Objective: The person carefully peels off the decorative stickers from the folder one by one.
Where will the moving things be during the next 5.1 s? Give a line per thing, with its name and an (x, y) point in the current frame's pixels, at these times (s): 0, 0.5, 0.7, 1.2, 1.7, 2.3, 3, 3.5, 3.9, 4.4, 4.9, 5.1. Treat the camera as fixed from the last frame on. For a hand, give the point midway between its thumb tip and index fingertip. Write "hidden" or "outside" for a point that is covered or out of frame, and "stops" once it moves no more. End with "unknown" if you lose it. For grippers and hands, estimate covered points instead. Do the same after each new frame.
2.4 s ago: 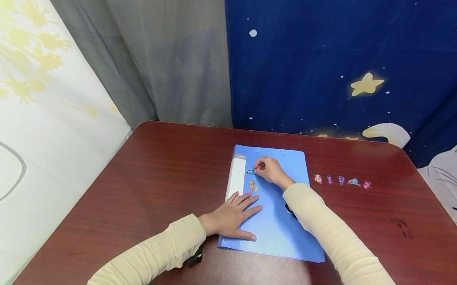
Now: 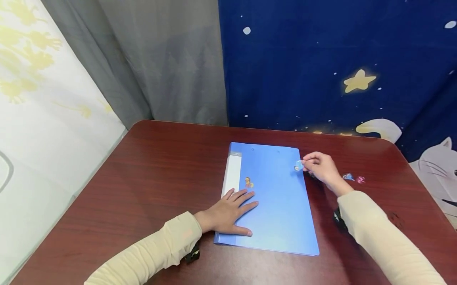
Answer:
teal blue pony sticker: (298, 166) (316, 179) (317, 185) stops
orange pony sticker: (248, 182) (248, 182) (248, 182) (248, 182) (248, 182) (248, 182) (248, 182) (248, 183) (249, 183) (248, 184) (252, 183) (261, 181)
right hand: (299, 162) (316, 176) (316, 182) (316, 186) (314, 188) (281, 173) (243, 179) (242, 178) (243, 179) (245, 180) (252, 177) (261, 175)

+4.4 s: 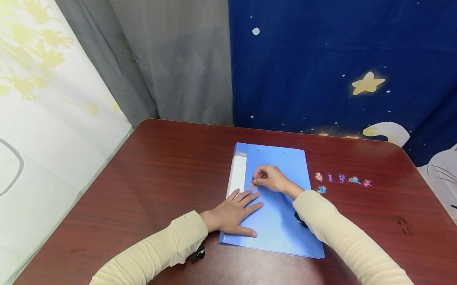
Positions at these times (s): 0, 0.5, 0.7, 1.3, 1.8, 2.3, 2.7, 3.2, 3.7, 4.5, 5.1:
orange pony sticker: (254, 184) (258, 184) (267, 182) (323, 183) (334, 189) (334, 190) (333, 190) (333, 190) (338, 193) stops
right hand: (250, 181) (257, 178) (266, 176) (320, 176) (330, 184) (330, 185) (330, 187) (331, 194) (300, 192) (277, 203) (274, 210)

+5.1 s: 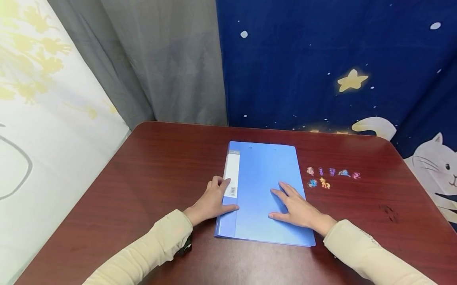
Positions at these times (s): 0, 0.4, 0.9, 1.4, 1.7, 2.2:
blue plastic folder: (265, 191) (265, 192) (264, 192) (265, 184) (268, 176) (270, 156)
left hand: (231, 194) (228, 192) (223, 189) (232, 178) (239, 176) (239, 180)
right hand: (267, 203) (266, 204) (263, 208) (267, 202) (270, 196) (280, 173)

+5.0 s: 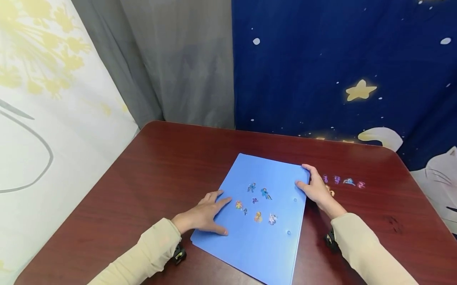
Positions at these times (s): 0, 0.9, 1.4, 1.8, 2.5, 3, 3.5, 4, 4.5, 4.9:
blue plastic folder: hidden (259, 212) (258, 212) (258, 214) (255, 214) (254, 207) (260, 211) (268, 214) (269, 213) (259, 213)
yellow and pink pony sticker: hidden (240, 204) (240, 205) (240, 206) (238, 208) (237, 214) (257, 222) (275, 226) (275, 227) (267, 228)

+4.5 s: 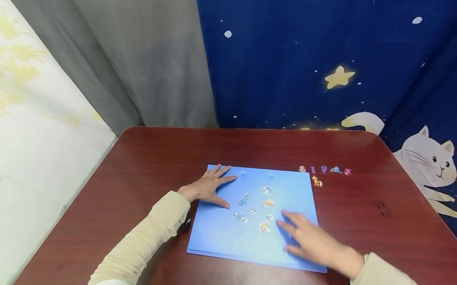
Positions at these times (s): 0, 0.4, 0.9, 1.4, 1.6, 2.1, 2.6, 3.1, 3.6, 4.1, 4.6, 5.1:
blue plastic folder: (258, 212) (247, 214) (249, 203) (254, 205) (256, 205) stops
yellow and pink pony sticker: (265, 226) (256, 230) (264, 204) (270, 192) (269, 189) (267, 187) stops
left hand: (229, 193) (218, 196) (206, 200) (213, 224) (217, 231) (224, 197) (232, 202) stops
right hand: (275, 232) (263, 251) (270, 213) (271, 196) (269, 192) (268, 189) (268, 188) (266, 187) (264, 183) (263, 184) stops

